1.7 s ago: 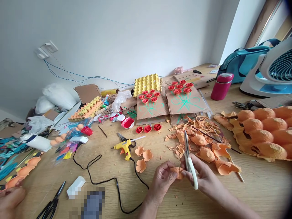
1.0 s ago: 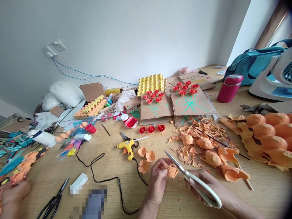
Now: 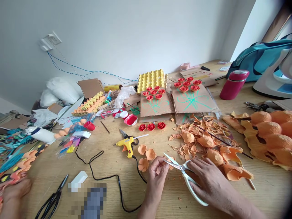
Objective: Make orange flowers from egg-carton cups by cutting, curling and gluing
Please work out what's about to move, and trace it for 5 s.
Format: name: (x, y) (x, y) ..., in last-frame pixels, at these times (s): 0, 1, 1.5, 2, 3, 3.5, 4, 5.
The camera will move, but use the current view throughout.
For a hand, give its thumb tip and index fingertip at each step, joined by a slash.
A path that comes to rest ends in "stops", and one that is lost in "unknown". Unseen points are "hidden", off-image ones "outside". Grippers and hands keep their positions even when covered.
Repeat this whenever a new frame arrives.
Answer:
white-handled scissors: (186, 174) (187, 179) (187, 180) (186, 179) (186, 175) (192, 164) (191, 168) (194, 170)
orange egg-carton cup: (169, 164) (175, 168) (175, 170) (173, 171) (171, 171) (179, 182) (180, 178) (170, 164)
left hand: (168, 163)/(170, 165) (175, 167)/(177, 173) (174, 169)/(175, 172) (174, 171)/(173, 174) (171, 169)/(172, 171) (183, 181)/(178, 170) (191, 194)/(182, 168) (175, 170)/(168, 156)
right hand: (188, 178)/(189, 178) (187, 183)/(189, 181) (187, 185)/(192, 187) (187, 188)/(189, 182) (187, 179)/(192, 185) (186, 177)/(188, 175) (184, 180)/(186, 176) (186, 177)/(193, 182)

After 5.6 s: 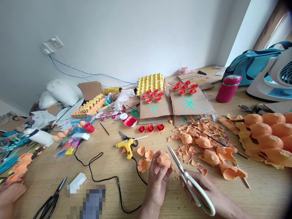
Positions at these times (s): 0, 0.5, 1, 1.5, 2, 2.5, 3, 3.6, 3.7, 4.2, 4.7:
white-handled scissors: (188, 178) (185, 184) (186, 183) (187, 184) (187, 183) (187, 184) (186, 183) (189, 169) (191, 165) (189, 169) (190, 174)
orange egg-carton cup: (164, 161) (163, 161) (166, 166) (167, 166) (166, 165) (164, 164) (164, 162) (171, 165) (174, 167) (177, 178) (173, 174)
left hand: (166, 166)/(160, 153) (165, 166)/(159, 155) (171, 170)/(164, 160) (172, 171)/(165, 160) (172, 171)/(163, 159) (168, 169)/(161, 158) (166, 168)/(160, 156) (173, 171)/(166, 157) (177, 174)/(170, 159) (176, 173)/(174, 164) (169, 171)/(170, 155)
right hand: (183, 181)/(188, 193) (179, 188)/(183, 193) (181, 188)/(183, 191) (181, 189)/(184, 191) (182, 189)/(187, 193) (182, 187)/(187, 194) (180, 188)/(187, 192) (182, 179)/(183, 178) (184, 179)/(184, 174) (182, 181)/(182, 177) (190, 167)/(185, 187)

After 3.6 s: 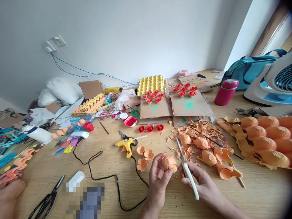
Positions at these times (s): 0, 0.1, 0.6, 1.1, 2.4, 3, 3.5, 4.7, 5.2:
white-handled scissors: (187, 168) (189, 164) (187, 168) (188, 173) (183, 174) (182, 175) (182, 178) stops
orange egg-carton cup: (169, 164) (172, 166) (176, 177) (171, 173) (163, 163) (165, 165) (169, 167) (170, 168) (166, 167)
left hand: (172, 170)/(165, 156) (176, 172)/(169, 158) (174, 171)/(173, 164) (168, 170)/(169, 155) (162, 161)/(160, 161) (165, 163)/(162, 162) (169, 166)/(167, 166) (167, 166)/(163, 162) (165, 167)/(159, 157)
right hand: (180, 177)/(181, 177) (182, 177)/(182, 173) (180, 180)/(180, 175) (188, 166)/(183, 185) (182, 179)/(187, 183) (183, 182)/(185, 183) (182, 183)/(183, 181) (181, 186)/(186, 189) (181, 185)/(189, 191)

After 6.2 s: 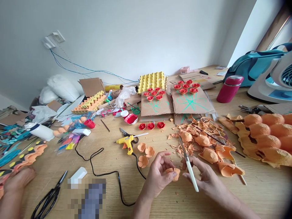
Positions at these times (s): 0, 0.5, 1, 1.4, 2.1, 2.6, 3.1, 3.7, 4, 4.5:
white-handled scissors: (188, 164) (192, 160) (192, 161) (183, 173) (183, 174) (184, 175) (183, 177) (183, 177) (183, 175) (196, 158)
orange egg-carton cup: (173, 174) (177, 171) (176, 165) (163, 157) (165, 160) (167, 161) (166, 158) (164, 157) (164, 157) (178, 165)
left hand: (178, 173)/(170, 156) (184, 184)/(177, 156) (180, 172)/(174, 155) (167, 162)/(161, 151) (170, 165)/(164, 154) (173, 167)/(166, 156) (170, 166)/(163, 153) (167, 164)/(160, 152) (166, 164)/(159, 151) (182, 174)/(174, 157)
right hand: (182, 173)/(185, 171) (184, 170)/(184, 165) (182, 171)/(184, 167) (180, 179)/(186, 181) (179, 181)/(185, 181) (180, 183)/(185, 181) (180, 183)/(187, 184) (180, 182)/(188, 187) (180, 178)/(188, 185) (185, 168)/(186, 164)

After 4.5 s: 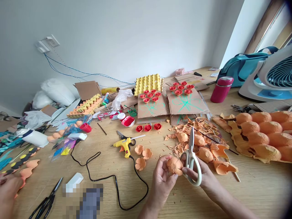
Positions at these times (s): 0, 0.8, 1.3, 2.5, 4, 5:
white-handled scissors: (191, 158) (186, 170) (186, 170) (178, 172) (180, 177) (180, 179)
orange egg-carton cup: (175, 166) (167, 168) (172, 172) (160, 161) (168, 166) (164, 167)
left hand: (178, 174)/(171, 158) (165, 169)/(165, 153) (168, 172)/(171, 157) (158, 159)/(155, 158) (165, 166)/(162, 160) (161, 164)/(157, 155)
right hand: (181, 168)/(183, 165) (185, 167)/(182, 182) (185, 162)/(182, 181) (180, 178)/(182, 179) (176, 184)/(183, 185) (177, 186)/(185, 189)

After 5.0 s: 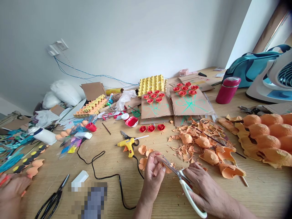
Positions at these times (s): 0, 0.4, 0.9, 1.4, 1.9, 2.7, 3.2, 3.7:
white-handled scissors: (184, 181) (183, 177) (192, 164) (189, 167) (194, 163) (184, 175) (183, 176) (185, 179)
orange egg-carton cup: (168, 167) (166, 167) (177, 179) (180, 180) (178, 168) (163, 160) (164, 160) (165, 163)
left hand: (165, 165)/(161, 155) (165, 165)/(160, 152) (182, 180)/(174, 157) (180, 173)/(178, 161) (185, 179)/(179, 160) (165, 164)/(160, 153) (169, 166)/(162, 155) (171, 167)/(164, 157)
right hand: (181, 188)/(190, 191) (181, 181)/(189, 188) (183, 174)/(184, 170) (181, 179)/(184, 175) (184, 172)/(186, 168) (180, 183)/(187, 184) (180, 184)/(185, 183) (181, 187)/(186, 188)

